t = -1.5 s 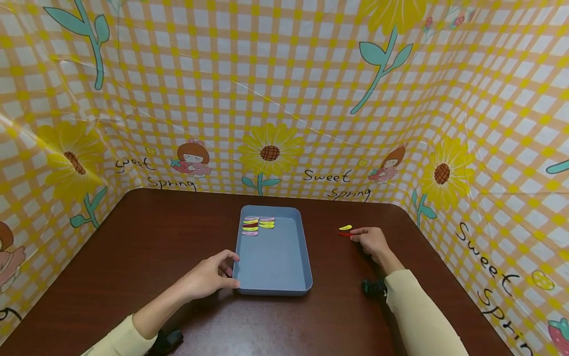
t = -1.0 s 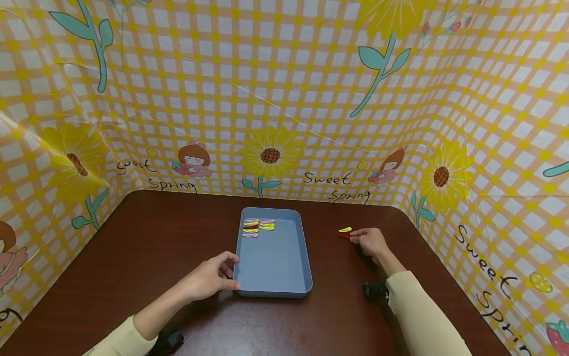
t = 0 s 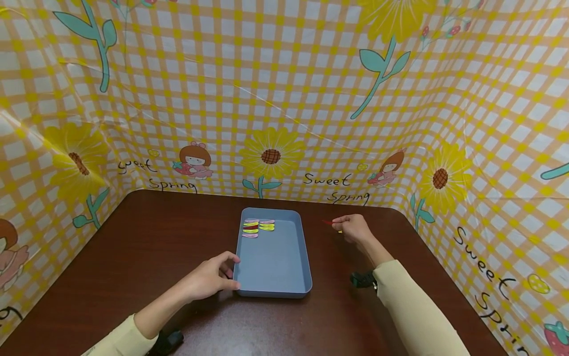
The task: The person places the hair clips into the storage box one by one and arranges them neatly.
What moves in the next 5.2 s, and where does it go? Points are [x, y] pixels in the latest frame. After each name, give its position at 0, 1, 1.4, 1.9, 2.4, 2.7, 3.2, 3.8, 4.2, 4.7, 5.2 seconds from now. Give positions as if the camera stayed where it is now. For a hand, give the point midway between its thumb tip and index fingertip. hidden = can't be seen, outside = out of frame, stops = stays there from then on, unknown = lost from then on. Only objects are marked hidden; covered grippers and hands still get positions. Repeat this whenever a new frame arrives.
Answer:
red hair clip: [329, 223] [306, 213] [295, 212] [280, 214] [272, 219] [269, 223] [267, 230] stops
right hand: [347, 223] [323, 215] [313, 212] [298, 216] [291, 221] [289, 224] [287, 230] [286, 231] [287, 227] [299, 219] [314, 216]

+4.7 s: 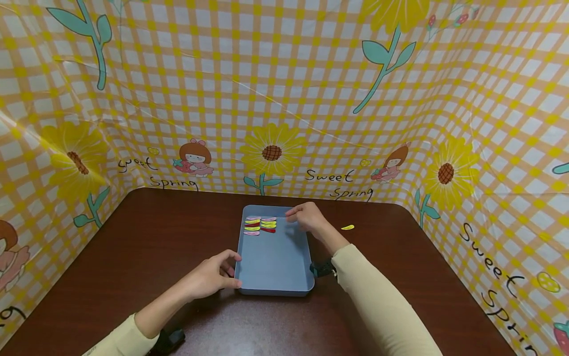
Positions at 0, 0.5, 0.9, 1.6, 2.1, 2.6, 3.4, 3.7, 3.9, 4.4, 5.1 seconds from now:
right hand: [301, 217] [316, 213] [328, 214] [345, 214] [352, 217] [359, 222] [365, 224] [365, 225] [365, 226] [365, 226] [360, 225]

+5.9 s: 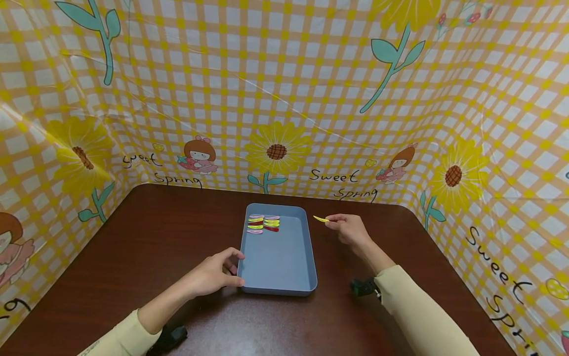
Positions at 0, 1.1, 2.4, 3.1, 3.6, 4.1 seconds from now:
yellow hair clip: [321, 220] [288, 213] [273, 226] [271, 232] stops
right hand: [340, 220] [308, 214] [292, 226] [292, 231] stops

